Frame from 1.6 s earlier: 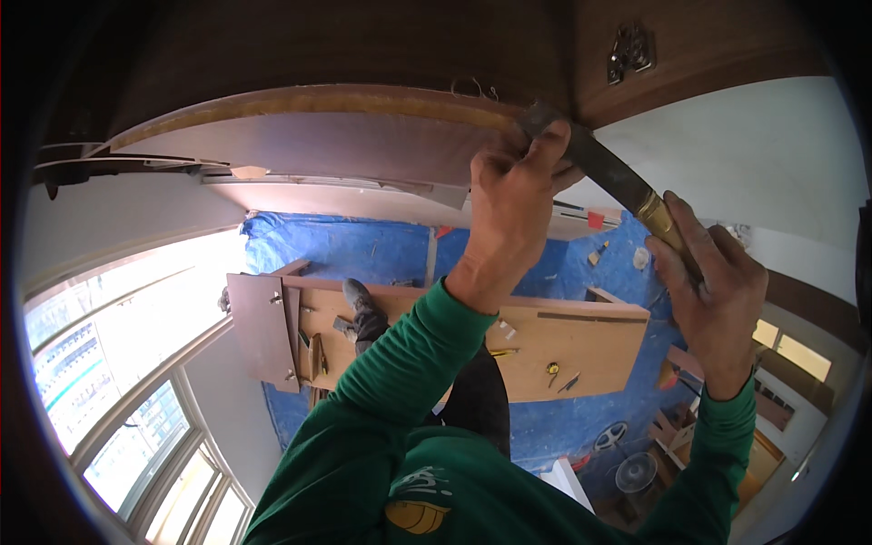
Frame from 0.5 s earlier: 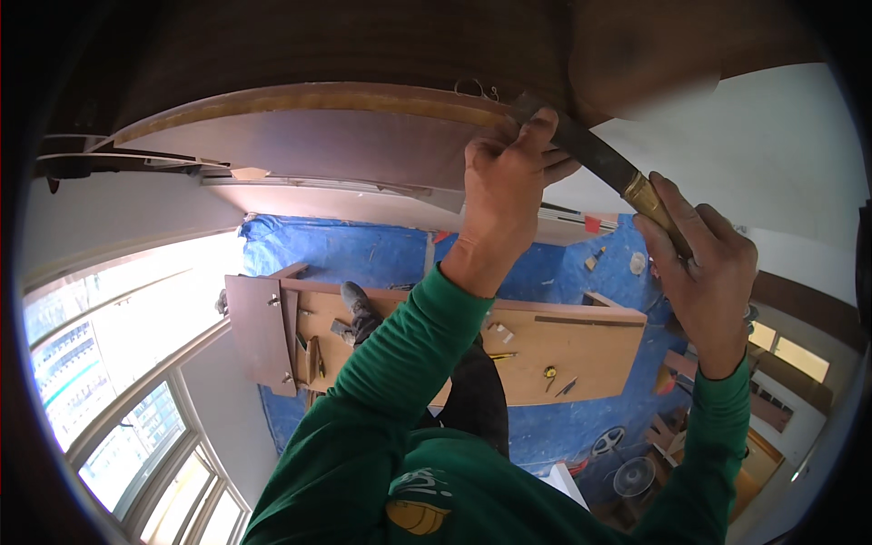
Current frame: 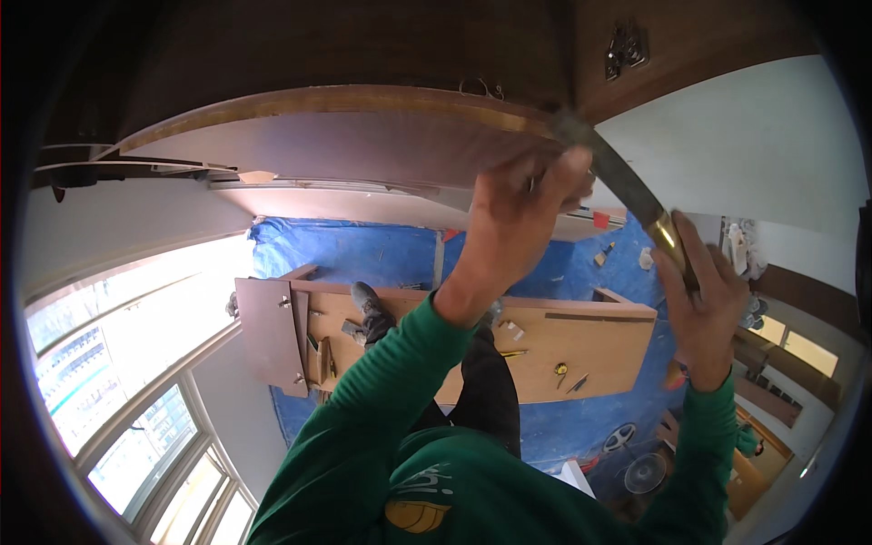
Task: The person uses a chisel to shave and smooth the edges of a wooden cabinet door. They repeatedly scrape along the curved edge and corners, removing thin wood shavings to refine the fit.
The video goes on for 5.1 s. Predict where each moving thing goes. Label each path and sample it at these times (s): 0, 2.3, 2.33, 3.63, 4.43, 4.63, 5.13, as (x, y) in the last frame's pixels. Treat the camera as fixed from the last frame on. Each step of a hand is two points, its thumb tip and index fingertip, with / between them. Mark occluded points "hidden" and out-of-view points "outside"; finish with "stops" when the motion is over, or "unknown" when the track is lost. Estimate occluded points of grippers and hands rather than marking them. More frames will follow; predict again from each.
chisel with brass ferrule: (646, 207) (632, 184) (629, 177) (617, 169) (609, 160) (605, 170) (592, 165)
left hand: (575, 159)/(570, 160) (539, 157)/(543, 154) (544, 145)/(549, 145) (544, 107)/(561, 118) (537, 96)/(553, 107) (531, 107)/(547, 119) (520, 103)/(533, 112)
right hand: (660, 257)/(679, 212) (649, 239)/(669, 207) (650, 232)/(669, 200) (640, 213)/(657, 175) (634, 199)/(650, 165) (629, 212)/(645, 176) (615, 208)/(631, 171)

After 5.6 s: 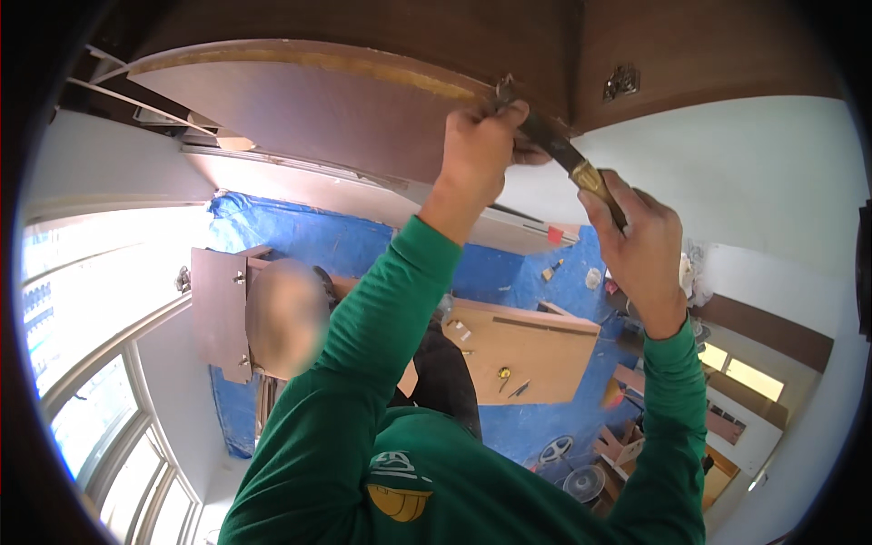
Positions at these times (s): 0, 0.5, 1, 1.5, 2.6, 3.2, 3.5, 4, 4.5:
chisel with brass ferrule: (574, 162) (569, 160) (564, 150) (560, 144) (539, 142) (527, 137) (528, 129) (519, 127) (513, 124)
left hand: (523, 102)/(532, 116) (518, 97)/(526, 106) (514, 90)/(523, 101) (505, 85)/(513, 93) (483, 80)/(489, 89) (475, 81)/(483, 89) (471, 73)/(480, 79) (463, 72)/(475, 81) (456, 69)/(468, 75)
right hand: (588, 198)/(605, 177) (582, 191)/(600, 168) (577, 184)/(594, 162) (572, 179)/(589, 156) (555, 173)/(574, 144) (544, 175)/(566, 147) (543, 168)/(566, 141) (534, 162)/(558, 136) (528, 157)/(552, 130)

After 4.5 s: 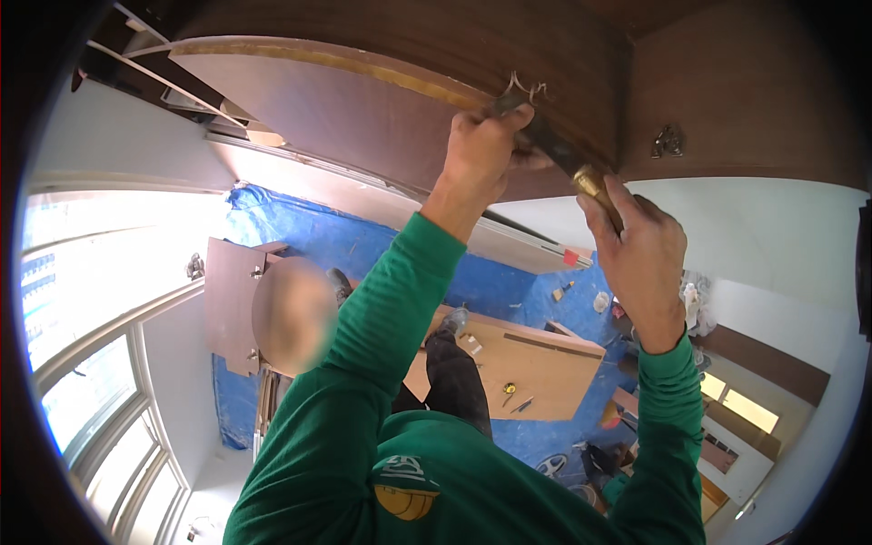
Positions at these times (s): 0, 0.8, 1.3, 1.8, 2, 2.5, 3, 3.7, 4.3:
chisel with brass ferrule: (574, 166) (558, 160) (554, 158) (548, 157) (550, 156) (544, 150) (539, 145) (531, 137) (524, 128)
left hand: (527, 106)/(534, 112) (511, 105)/(520, 114) (503, 105)/(513, 114) (499, 98)/(508, 108) (496, 95)/(507, 106) (489, 91)/(502, 100) (487, 89)/(494, 95) (474, 79)/(486, 92) (468, 72)/(471, 78)
right hand: (586, 199)/(608, 176) (576, 201)/(596, 179) (570, 200)/(592, 175) (564, 196)/(587, 170) (563, 190)/(586, 166) (559, 184)/(583, 160) (555, 182)/(577, 157) (547, 174)/(571, 149) (541, 165)/(563, 142)

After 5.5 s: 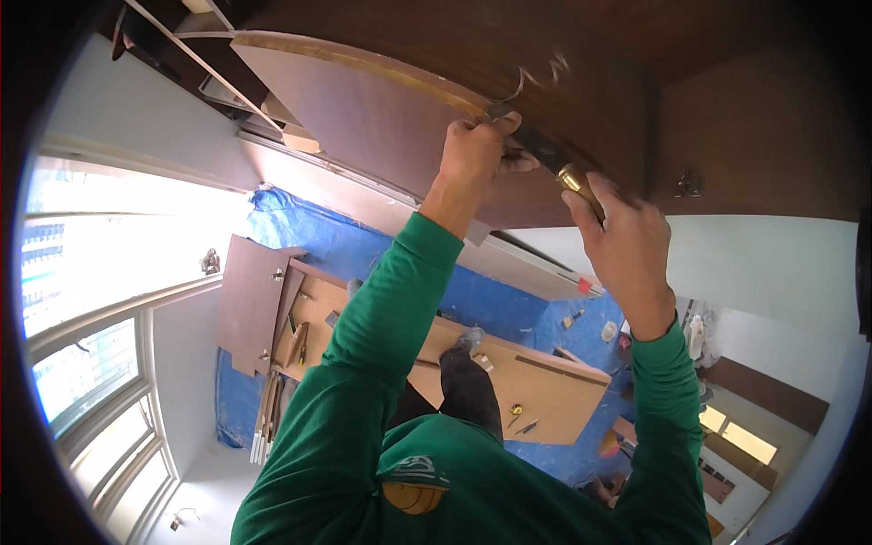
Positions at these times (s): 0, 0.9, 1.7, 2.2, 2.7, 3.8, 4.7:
chisel with brass ferrule: (560, 168) (547, 160) (540, 155) (536, 150) (529, 139) (515, 132) (573, 158)
left hand: (509, 108)/(517, 119) (501, 104)/(507, 113) (493, 100)/(496, 110) (483, 91)/(489, 103) (479, 90)/(487, 99) (464, 83)/(471, 96) (472, 67)/(482, 76)
right hand: (570, 195)/(590, 174) (558, 188)/(579, 171) (550, 181)/(573, 160) (545, 176)/(567, 157) (539, 168)/(561, 152) (526, 157)/(547, 142) (507, 144)/(536, 137)

